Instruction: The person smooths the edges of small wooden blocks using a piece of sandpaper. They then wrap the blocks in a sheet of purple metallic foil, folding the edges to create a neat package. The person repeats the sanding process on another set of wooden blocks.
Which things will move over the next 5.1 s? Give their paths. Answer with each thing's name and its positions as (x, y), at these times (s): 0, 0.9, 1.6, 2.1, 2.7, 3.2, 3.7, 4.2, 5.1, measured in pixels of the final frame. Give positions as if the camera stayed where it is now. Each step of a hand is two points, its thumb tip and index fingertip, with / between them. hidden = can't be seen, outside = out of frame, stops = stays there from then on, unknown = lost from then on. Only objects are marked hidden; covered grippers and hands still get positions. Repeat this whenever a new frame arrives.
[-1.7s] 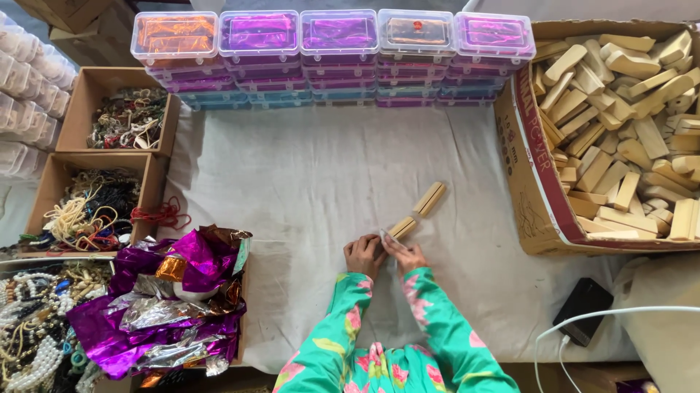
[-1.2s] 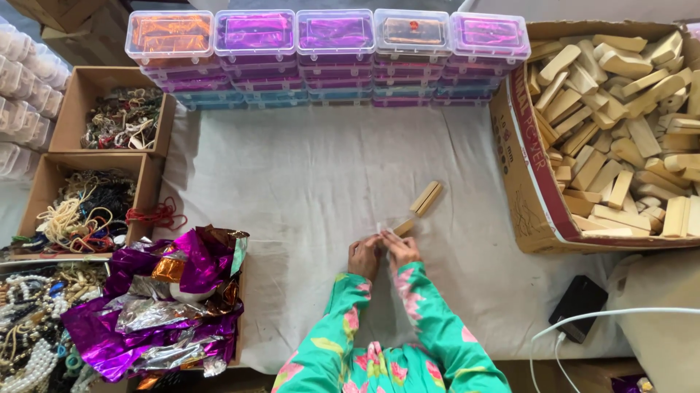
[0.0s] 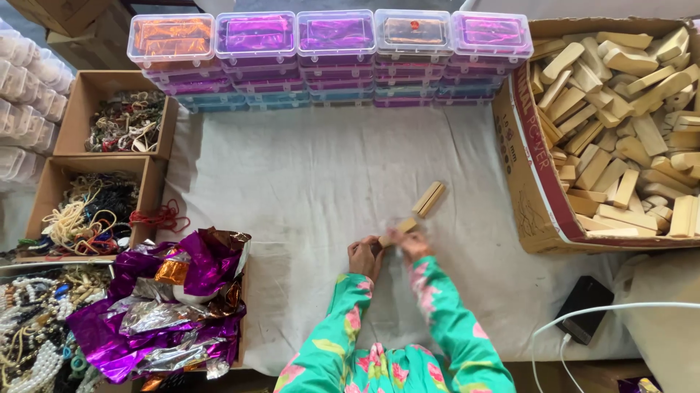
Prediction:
grey sandpaper piece: (396, 231) (382, 235) (407, 225) (413, 219) (403, 217) (374, 229) (282, 226) (292, 222) (292, 222)
small wooden block: (429, 199) (429, 199) (429, 199) (429, 199) (429, 199) (429, 199) (429, 199) (433, 207) (397, 238)
left hand: (383, 250)/(375, 237) (381, 247)/(374, 237) (383, 252)/(378, 239) (384, 251)/(379, 239) (388, 250)/(378, 235) (378, 247)/(371, 237) (295, 251)/(287, 232) (392, 239)/(395, 227) (392, 250)/(386, 236)
right hand: (400, 244)/(385, 236) (395, 259)/(378, 244) (412, 241)/(399, 230) (417, 238)/(403, 224) (411, 231)/(399, 217) (386, 251)/(381, 236) (427, 215)/(443, 191) (421, 223)/(420, 216) (400, 245)/(405, 227)

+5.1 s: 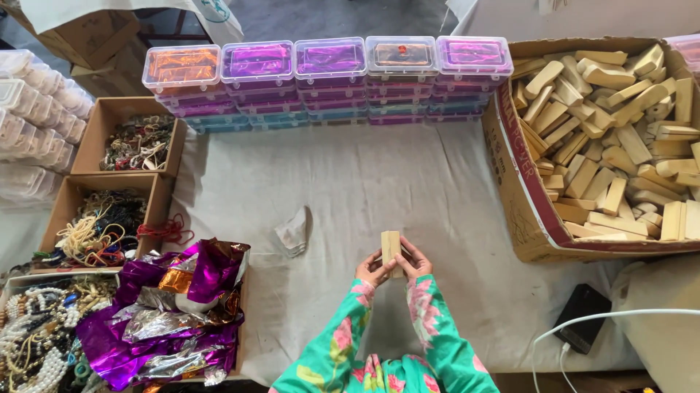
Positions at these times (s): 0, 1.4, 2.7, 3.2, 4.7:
small wooden block: (386, 249) (381, 235) (393, 231) stops
left hand: (390, 261)/(384, 248) (369, 259)/(364, 233) (375, 240)/(377, 227) (375, 241)/(370, 220) (347, 331)/(341, 318)
right hand: (397, 256)/(402, 238) (400, 248)/(395, 220) (407, 243)/(404, 224) (407, 245)/(404, 226) (418, 275)/(419, 255)

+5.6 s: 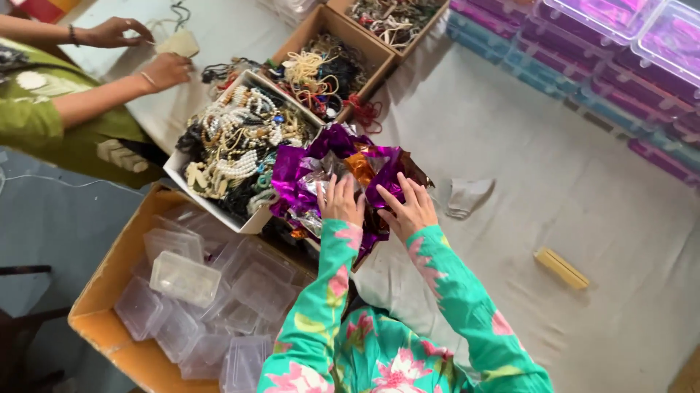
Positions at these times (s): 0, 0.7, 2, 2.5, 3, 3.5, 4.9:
purple and silver foil sheet: (317, 186) (332, 174) (339, 168) (342, 183) (344, 176) (343, 185) (339, 107)
left hand: (363, 196)/(351, 177) (339, 179)/(339, 169) (351, 172)/(343, 171) (342, 198)/(335, 180) (349, 179)/(333, 173) (316, 176)/(310, 179) (369, 167)/(359, 164)
right hand: (384, 211)/(381, 186) (382, 221)/(379, 202) (374, 184)/(386, 158) (377, 206)/(374, 196) (378, 190)/(373, 169) (376, 205)/(383, 165) (438, 196)/(443, 181)

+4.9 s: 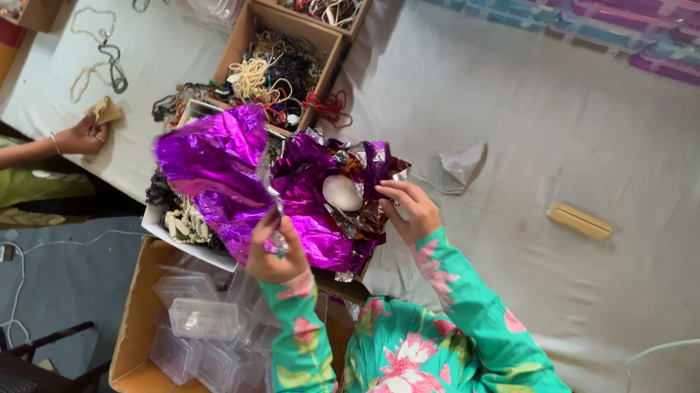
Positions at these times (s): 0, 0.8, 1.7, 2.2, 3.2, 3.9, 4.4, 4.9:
small wooden block: (581, 218) (581, 218) (581, 218) (543, 199) (552, 237) (532, 225) (525, 226) (523, 221)
small wooden block: (577, 225) (577, 225) (577, 225) (539, 206) (546, 241) (528, 232) (521, 233) (520, 226)
purple and silver foil sheet: (224, 169) (519, 225) (444, 197) (407, 200) (529, 194) (552, 195) (547, 191) (542, 190)
left hand: (285, 217)/(274, 218) (519, 303)/(514, 281) (410, 224)/(407, 218) (427, 240)/(406, 235) (519, 272)/(528, 243) (497, 234)/(501, 226) (503, 229)/(514, 218) (508, 231)/(514, 210)
right hand: (380, 204)/(378, 188) (532, 250)/(536, 237) (538, 256)/(533, 243) (533, 219)/(552, 192) (545, 254)/(563, 231) (525, 241)/(535, 219) (516, 239)/(522, 215) (515, 232)/(528, 210)

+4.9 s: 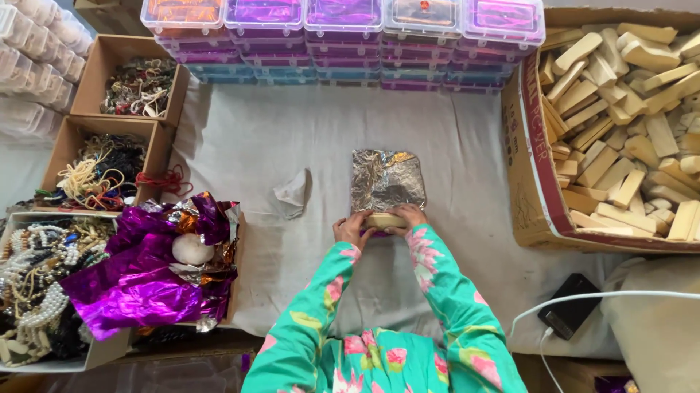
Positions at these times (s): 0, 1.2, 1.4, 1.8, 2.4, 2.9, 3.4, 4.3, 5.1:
small wooden block: (385, 224) (386, 228) (386, 228) (388, 228) (396, 234) (395, 229) hidden hidden hidden
left hand: (376, 230)/(371, 211) (373, 236)/(374, 212) (373, 237)/(375, 212) (376, 238)/(377, 213) (388, 245)/(387, 238) (385, 231)/(386, 210) (385, 225)/(382, 209) (381, 234)/(386, 217) (384, 219)/(389, 207)
right hand: (387, 231)/(388, 210) (397, 237)/(394, 214) (400, 237)/(395, 214) (402, 237)/(395, 213) (399, 241)/(397, 216) (392, 237)/(396, 214) (388, 233)/(389, 216) (392, 229)/(394, 221) (400, 234)/(393, 214)

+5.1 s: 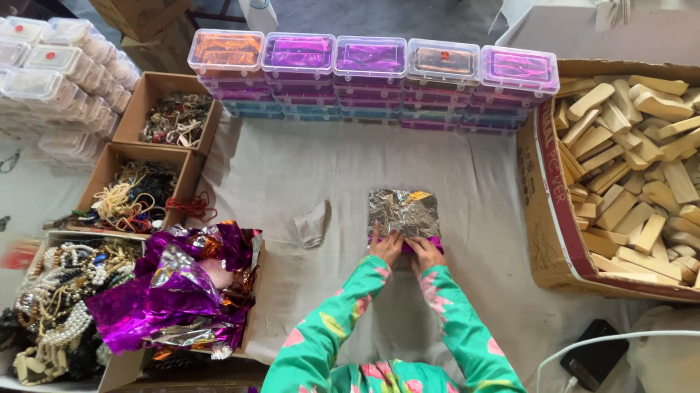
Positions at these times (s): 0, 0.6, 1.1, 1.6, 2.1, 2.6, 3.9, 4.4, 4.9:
purple and silver foil sheet: (402, 221) (402, 218) (402, 217) (404, 221) (404, 226) (399, 231) (397, 234) (397, 241) (398, 244)
left hand: (396, 243)/(402, 232) (396, 248)/(402, 221) (396, 248)/(394, 230) (400, 248)/(395, 230) (394, 243)/(396, 228) (394, 258)/(391, 237) (390, 250)/(384, 239) (392, 246)/(386, 235) (392, 246)/(387, 217)
right hand: (412, 259)/(406, 238) (413, 253)/(405, 235) (411, 246)/(405, 227) (405, 258)/(405, 228) (409, 259)/(405, 231) (406, 258)/(407, 237) (403, 250)/(409, 236) (404, 247)/(408, 234) (404, 246)/(407, 219)

